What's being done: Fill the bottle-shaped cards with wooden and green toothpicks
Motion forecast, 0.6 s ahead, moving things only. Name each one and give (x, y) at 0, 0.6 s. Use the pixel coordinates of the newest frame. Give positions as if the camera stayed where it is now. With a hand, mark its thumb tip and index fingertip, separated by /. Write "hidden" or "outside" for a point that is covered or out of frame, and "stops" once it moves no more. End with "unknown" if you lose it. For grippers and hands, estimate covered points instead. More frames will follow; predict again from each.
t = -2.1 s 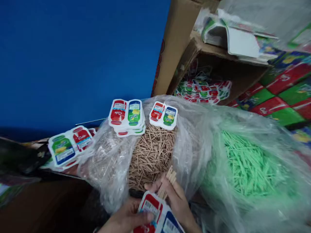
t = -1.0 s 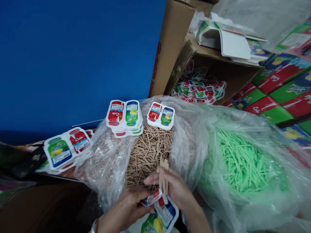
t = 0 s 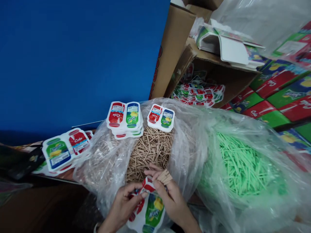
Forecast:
red and green bottle-shaped card: (147, 207) (152, 179)
left hand: (147, 192)/(148, 194) (149, 177)/(157, 172)
right hand: (155, 180)/(147, 178) (157, 190)/(155, 168)

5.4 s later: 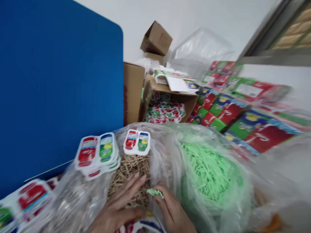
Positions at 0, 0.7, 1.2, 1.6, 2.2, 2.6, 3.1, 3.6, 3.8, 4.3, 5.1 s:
red and green bottle-shaped card: (141, 225) outside (125, 223) (128, 221) (132, 213) (138, 213) (134, 216) (129, 217) (123, 217) (88, 155) (96, 152)
bunch of green toothpicks: (155, 192) (134, 205) (147, 206) (149, 206) (161, 199) (156, 193) (147, 198) hidden hidden hidden hidden
left hand: (145, 221)/(149, 223) outside/(126, 228) (129, 211)/(127, 226) (131, 208)/(129, 220) (134, 211)/(131, 221) (138, 210)/(133, 224) (136, 216)/(133, 224) (131, 216)/(130, 220) (121, 216)/(120, 215) (78, 150)/(82, 150) (131, 138)/(129, 135)
right hand: (158, 197)/(150, 192) (137, 209)/(128, 206) (148, 210)/(140, 207) (149, 210)/(141, 208) (160, 201)/(153, 204) (158, 186)/(154, 186) (146, 199)/(138, 196) (146, 212)/(143, 193) (127, 217)/(124, 212) (98, 150)/(100, 149) (142, 155)/(140, 152)

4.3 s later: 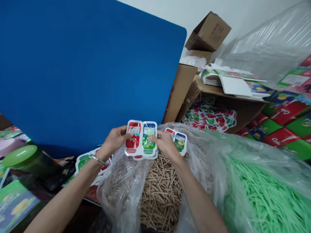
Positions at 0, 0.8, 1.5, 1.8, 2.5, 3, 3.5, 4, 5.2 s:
red and green bottle-shaped card: (176, 140) (176, 140) (175, 141) (175, 140) (170, 189) outside outside outside outside
left hand: (138, 132)/(137, 133) (171, 134)/(169, 131) (170, 132)/(167, 130) (172, 128)/(170, 125) (160, 181)/(157, 178) outside outside outside outside
right hand: (148, 136)/(148, 136) (183, 153)/(179, 150) (196, 164)/(190, 159) (196, 165)/(190, 160) (180, 186)/(177, 181) outside unknown

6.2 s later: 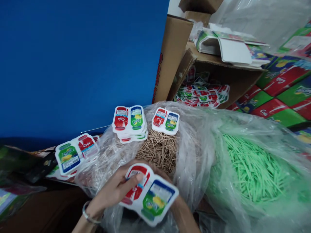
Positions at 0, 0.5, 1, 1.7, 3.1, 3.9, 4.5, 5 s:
red and green bottle-shaped card: (148, 194) (161, 221) (127, 189) (143, 182) (151, 193) (150, 203) (151, 204) (148, 208)
bunch of wooden toothpicks: hidden (153, 177) (164, 177) (169, 178) (176, 174) (163, 170) (167, 179) (159, 180)
left hand: (146, 179)/(150, 185) (155, 210)/(153, 215) (125, 179)/(123, 187) (140, 167)/(139, 174) (152, 182)/(150, 182) (154, 188)/(153, 189) (156, 191)/(152, 191) (154, 192)/(152, 196)
right hand: (152, 165)/(147, 167) (151, 175)/(145, 168) (163, 176)/(156, 175) (168, 179)/(161, 180) (174, 174)/(167, 170) (161, 167)/(155, 171) (162, 180)/(153, 175) (156, 187)/(148, 181)

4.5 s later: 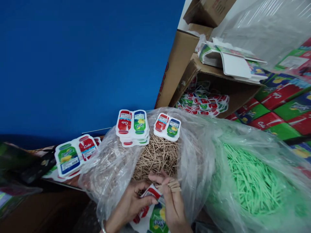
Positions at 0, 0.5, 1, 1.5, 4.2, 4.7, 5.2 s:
red and green bottle-shaped card: (152, 211) (149, 215) (156, 204) (152, 203) hidden hidden (157, 190)
bunch of wooden toothpicks: (170, 186) (162, 187) hidden hidden hidden hidden hidden
bunch of green toothpicks: hidden hidden hidden hidden hidden (258, 182) (187, 176)
left hand: (158, 198)/(153, 198) (157, 199)/(153, 203) (150, 190)/(158, 195) (149, 190)/(160, 188) unknown
right hand: (164, 187)/(155, 181) (158, 194)/(151, 187) (159, 201)/(156, 178) (157, 203)/(149, 195) (272, 168)/(262, 166) (272, 175)/(256, 170) (188, 179)/(176, 177)

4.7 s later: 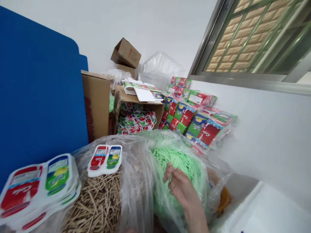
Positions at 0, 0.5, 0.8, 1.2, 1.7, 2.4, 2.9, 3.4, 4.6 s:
bunch of green toothpicks: (168, 178) (122, 214) (123, 224) (126, 226) (127, 226) (129, 225) (125, 213) (107, 224) hidden
right hand: (170, 169)/(167, 168) (121, 218)/(113, 225) (120, 228)/(111, 232) (123, 229)/outside (123, 230)/outside (124, 232)/outside (120, 217)/(112, 223) (101, 230)/outside outside/(103, 229)

